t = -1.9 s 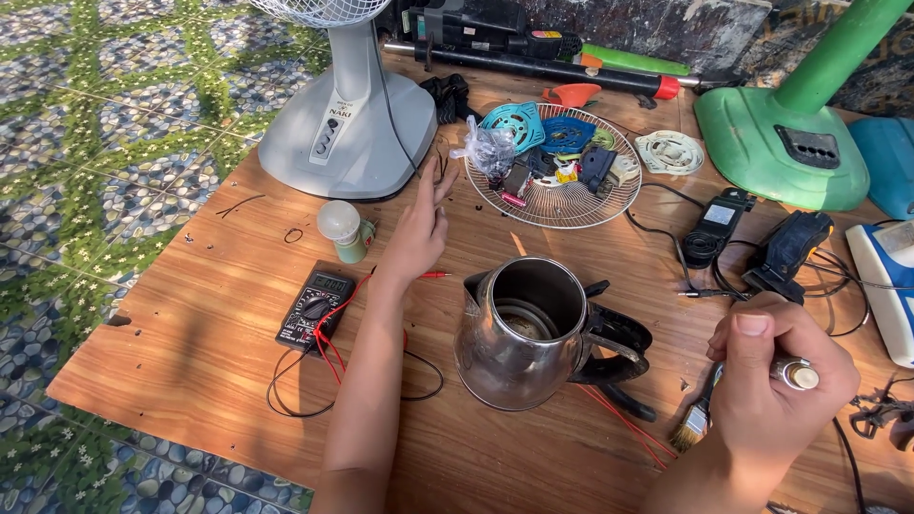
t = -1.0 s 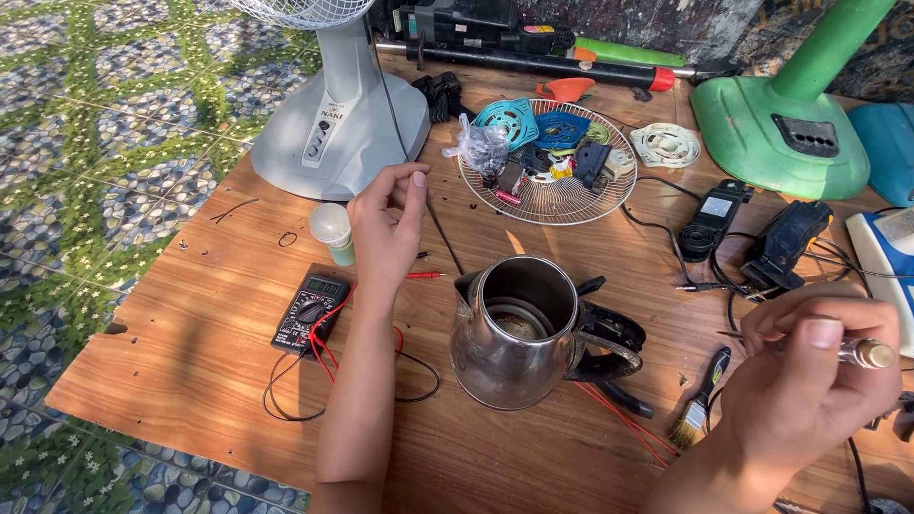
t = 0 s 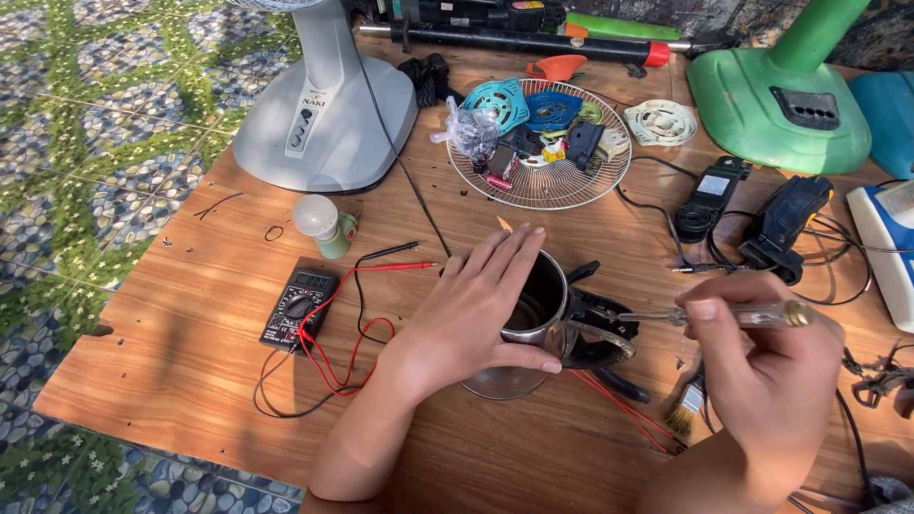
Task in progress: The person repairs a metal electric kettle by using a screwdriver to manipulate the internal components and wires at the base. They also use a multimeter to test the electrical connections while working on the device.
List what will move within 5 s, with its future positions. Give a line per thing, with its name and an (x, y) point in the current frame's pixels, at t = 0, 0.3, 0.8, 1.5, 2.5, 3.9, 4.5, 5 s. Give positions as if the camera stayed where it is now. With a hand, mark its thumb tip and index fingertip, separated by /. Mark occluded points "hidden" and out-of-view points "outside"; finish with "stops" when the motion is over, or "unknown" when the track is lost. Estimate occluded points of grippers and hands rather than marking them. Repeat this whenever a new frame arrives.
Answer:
clear-handled screwdriver with brass cap: (728, 316) (702, 306) (766, 311) (672, 277) (743, 317) (674, 291) (694, 281) (738, 289)
right hand: (690, 292)/(681, 315) (667, 294)/(676, 313) (700, 280)/(701, 300) (668, 257)/(685, 290) (687, 273)/(687, 293) (628, 268)/(631, 278) (658, 274)/(665, 287) (681, 261)/(684, 284)

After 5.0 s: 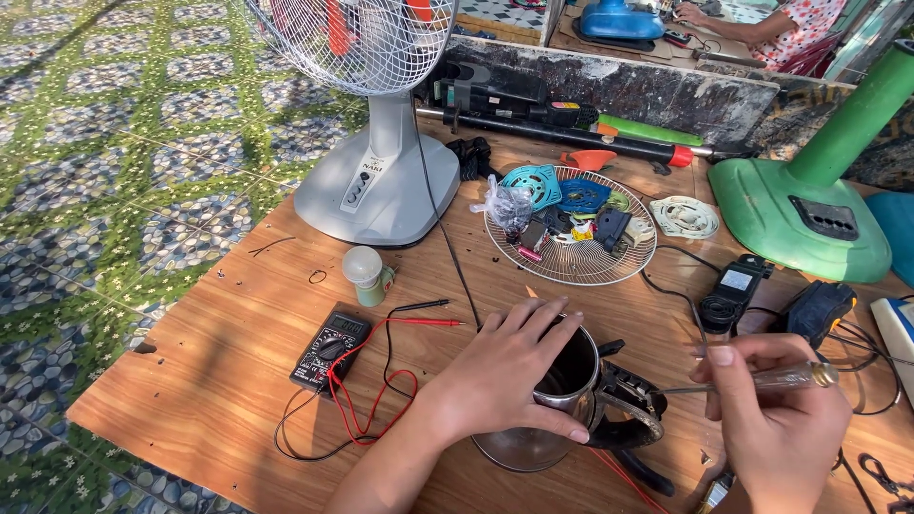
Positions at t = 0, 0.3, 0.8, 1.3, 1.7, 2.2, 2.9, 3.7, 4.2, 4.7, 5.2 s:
clear-handled screwdriver with brass cap: (764, 380) (768, 393) (786, 401) (785, 409) (755, 368) (719, 388) (696, 384) (725, 368) (757, 381) (774, 385) (806, 424)
right hand: (708, 346)/(710, 369) (712, 350)/(716, 365) (813, 358)/(794, 391) (819, 368)/(802, 390) (749, 350)/(748, 365) (759, 354)/(766, 364) (665, 378)/(687, 346) (679, 366)/(686, 363) (714, 363)/(712, 364) (713, 356)/(715, 365) (771, 371)/(767, 391)

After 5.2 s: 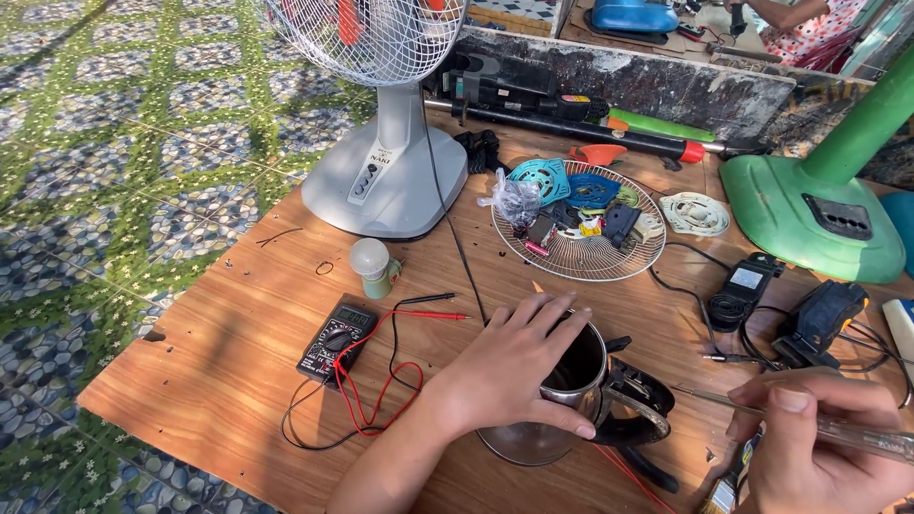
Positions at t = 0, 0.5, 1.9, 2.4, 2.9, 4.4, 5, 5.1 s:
clear-handled screwdriver with brass cap: (817, 425) (839, 437) (733, 391) (689, 371) (660, 341) (656, 383) (644, 392) (632, 387)
stainless steel electric kettle: (546, 391) (545, 389) (547, 390) (549, 387) (560, 385) (563, 374) stops
left hand: (591, 436)/(586, 313) (590, 435)/(587, 312) (592, 437)/(586, 313) (592, 437)/(583, 315) (585, 436)/(584, 316) (564, 418)/(586, 315) stops
right hand: (783, 372)/(778, 392) (799, 385)/(796, 395) (696, 364)/(702, 378) (644, 360)/(668, 385) (627, 351)/(664, 373) (637, 389)/(645, 375) (621, 381)/(630, 374) (615, 380)/(625, 373)

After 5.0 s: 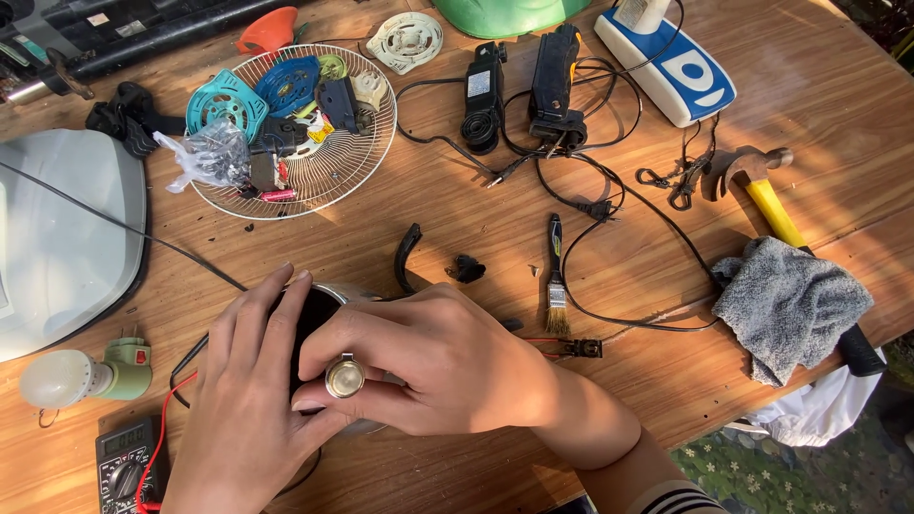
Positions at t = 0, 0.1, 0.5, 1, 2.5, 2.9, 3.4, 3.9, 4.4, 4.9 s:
clear-handled screwdriver with brass cap: (347, 376) (334, 378) (323, 374) (307, 414) (343, 478) (396, 440) (365, 390) (389, 400) (396, 414) (400, 420)
stainless steel electric kettle: (326, 360) (325, 361) (325, 360) (321, 363) (328, 389) (331, 392) (330, 386) stops
left hand: (367, 394)/(305, 279) (366, 395)/(307, 279) (364, 395)/(305, 280) (331, 388)/(304, 284) (352, 347)/(374, 317) (362, 359)/(370, 316) (349, 367)/(358, 324) (371, 364)/(364, 314) stops
right hand: (308, 392)/(317, 373) (306, 391)/(314, 371) (296, 400)/(302, 369) (293, 421)/(291, 403) (287, 513)/(295, 469) (332, 471)/(337, 430) (323, 411)/(323, 387) (336, 415)/(341, 390) (335, 428)/(343, 396) (341, 435)/(352, 397)

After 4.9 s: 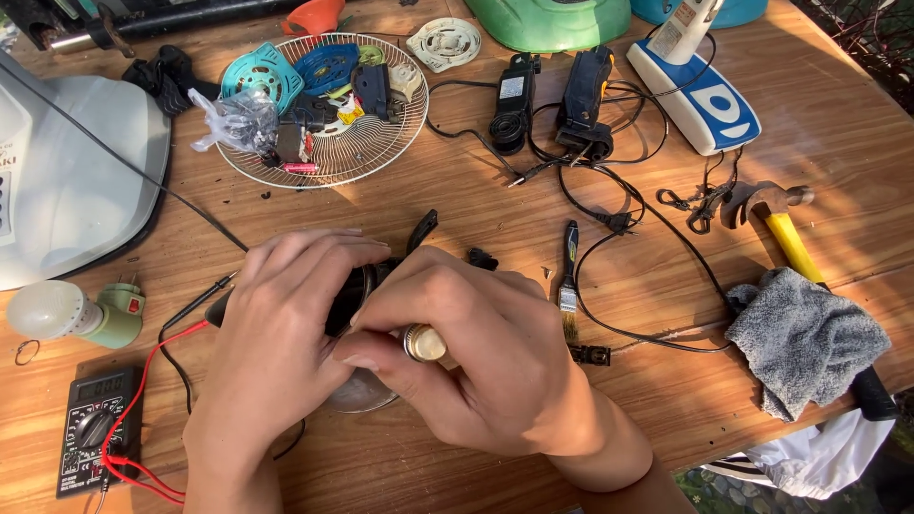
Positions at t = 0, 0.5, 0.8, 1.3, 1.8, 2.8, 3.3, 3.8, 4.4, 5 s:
clear-handled screwdriver with brass cap: (421, 343) (427, 348) (416, 351) (417, 355) (417, 364) (413, 354) (399, 338) (401, 328) (392, 352) (394, 366)
left hand: (382, 323)/(383, 262) (394, 334)/(381, 263) (387, 323)/(383, 263) (404, 337)/(383, 261) (405, 366)/(383, 260) (381, 326)/(382, 265) (385, 328)/(379, 268) (367, 325)/(381, 267) (385, 321)/(382, 260) (380, 321)/(386, 261)
right hand: (358, 342)/(371, 313) (356, 349)/(366, 327) (350, 355)/(364, 330) (347, 357)/(363, 329) (345, 365)/(359, 334) (346, 357)/(363, 330) (340, 349)/(350, 324) (343, 342)/(347, 317) (329, 360)/(342, 332) (329, 366)/(341, 340)

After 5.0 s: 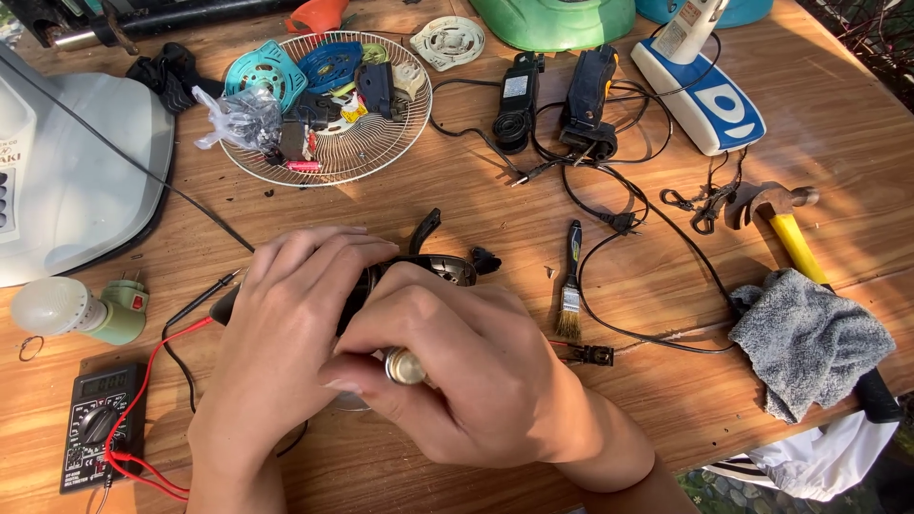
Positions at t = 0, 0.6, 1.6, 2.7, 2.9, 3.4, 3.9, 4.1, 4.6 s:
left hand: (385, 320)/(392, 260) (399, 328)/(394, 258) (392, 332)/(400, 255) (394, 326)/(405, 257) (397, 343)/(404, 255) (402, 339)/(405, 259) (396, 350)/(399, 262) (408, 355)/(400, 268) (395, 323)/(400, 270)
right hand: (339, 364)/(350, 339) (344, 367)/(358, 338) (338, 368)/(351, 343) (337, 374)/(348, 350) (336, 376)/(348, 351) (334, 379)/(347, 355) (333, 380)/(345, 359) (330, 381)/(343, 358) (326, 378)/(336, 355)

